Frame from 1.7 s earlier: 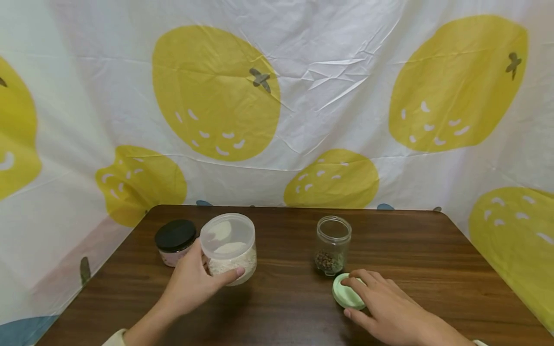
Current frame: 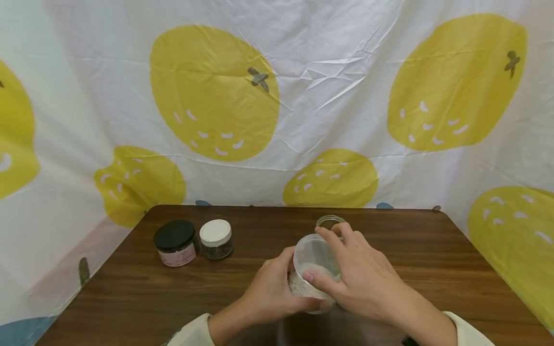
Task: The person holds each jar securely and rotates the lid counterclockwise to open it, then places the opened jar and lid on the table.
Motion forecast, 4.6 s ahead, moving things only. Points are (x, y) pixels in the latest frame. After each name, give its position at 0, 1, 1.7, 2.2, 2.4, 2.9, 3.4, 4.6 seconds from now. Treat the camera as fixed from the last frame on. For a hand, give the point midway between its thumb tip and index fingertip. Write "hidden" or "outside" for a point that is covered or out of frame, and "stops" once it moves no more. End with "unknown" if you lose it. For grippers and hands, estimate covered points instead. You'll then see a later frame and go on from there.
wide clear plastic jar of oats: (310, 285) (313, 292) (316, 295) (314, 297) (313, 298) (312, 307) (317, 298) (314, 302)
translucent plastic lid: (316, 259) (315, 265) (316, 268) (315, 270) (314, 271) (314, 281) (315, 270) (314, 277)
left hand: (310, 266) (317, 270) (317, 271) (316, 275) (316, 277) (313, 286) (315, 275) (313, 277)
right hand: (302, 243) (302, 251) (301, 254) (297, 259) (295, 263) (295, 274) (300, 249) (298, 265)

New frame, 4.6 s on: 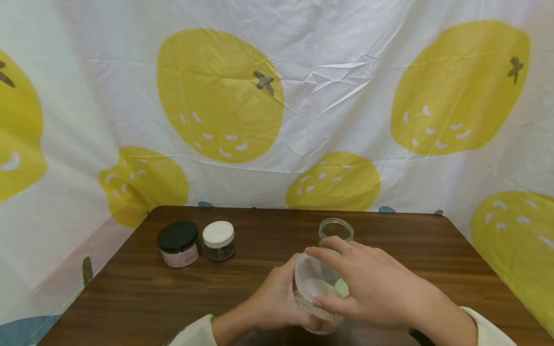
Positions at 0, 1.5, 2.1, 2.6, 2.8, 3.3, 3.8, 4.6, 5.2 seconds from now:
right hand: (302, 266) (299, 261) (300, 269) (308, 280) (310, 279) (300, 258) (299, 264) (304, 280) (299, 264)

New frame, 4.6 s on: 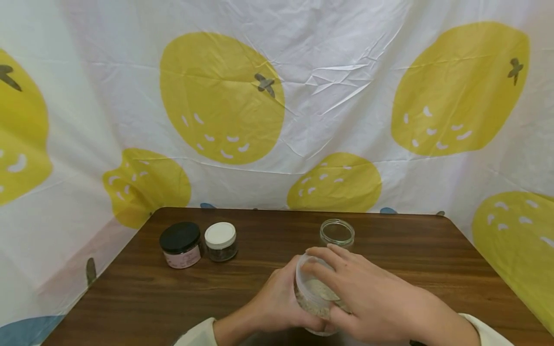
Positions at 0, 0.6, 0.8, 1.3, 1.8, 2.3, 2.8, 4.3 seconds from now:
right hand: (305, 280) (300, 264) (306, 252) (304, 266) (301, 270) (310, 279) (303, 252) (303, 272)

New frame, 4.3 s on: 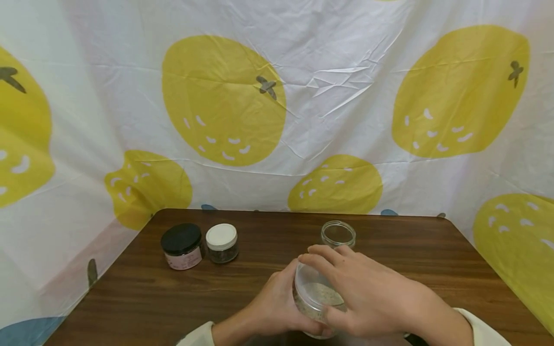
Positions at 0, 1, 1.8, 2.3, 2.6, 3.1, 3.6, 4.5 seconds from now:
wide clear plastic jar of oats: (317, 310) (322, 309) (321, 313) (323, 313) (323, 315) (325, 313) (322, 317) (325, 320)
translucent plastic lid: (319, 287) (321, 275) (322, 283) (324, 287) (324, 290) (323, 281) (321, 283) (329, 298)
left hand: (318, 284) (321, 284) (322, 286) (321, 288) (323, 291) (321, 286) (321, 286) (323, 294)
right hand: (304, 274) (311, 258) (307, 270) (313, 285) (319, 287) (303, 261) (306, 273) (319, 291)

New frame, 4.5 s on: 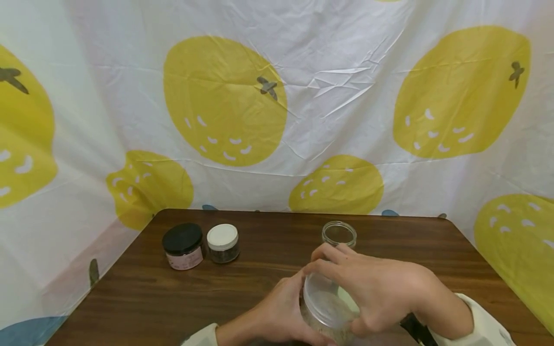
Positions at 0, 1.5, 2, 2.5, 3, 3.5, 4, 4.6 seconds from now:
wide clear plastic jar of oats: (325, 320) (289, 254) (289, 240) (297, 249) stops
translucent plastic lid: (330, 298) (341, 263) (325, 293) (315, 304) (312, 305) (302, 312) (297, 313) (305, 311)
left hand: (324, 294) (285, 247) (284, 232) (291, 244) (288, 253) (276, 250) (270, 245) (247, 242)
right hand: (320, 291) (322, 254) (309, 282) (301, 294) (298, 296) (291, 301) (289, 309) (293, 306)

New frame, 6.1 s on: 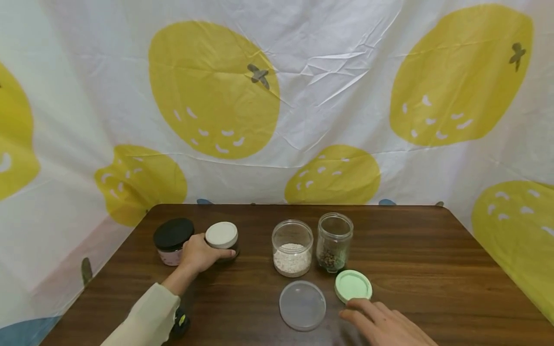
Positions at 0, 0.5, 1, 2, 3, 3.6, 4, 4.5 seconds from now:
small jar with dark contents: (226, 251) (223, 244) (245, 254) (300, 303) (305, 308) (301, 326) (307, 331) (304, 331)
white screw lid: (222, 234) (222, 224) (243, 233) (310, 276) (314, 286) (319, 308) stops
left hand: (223, 240) (224, 229) (246, 237) (309, 276) (323, 293) (321, 305) stops
right hand: (335, 324) (333, 320) (328, 304) (289, 266) (297, 270) (292, 296) (300, 304) (294, 296)

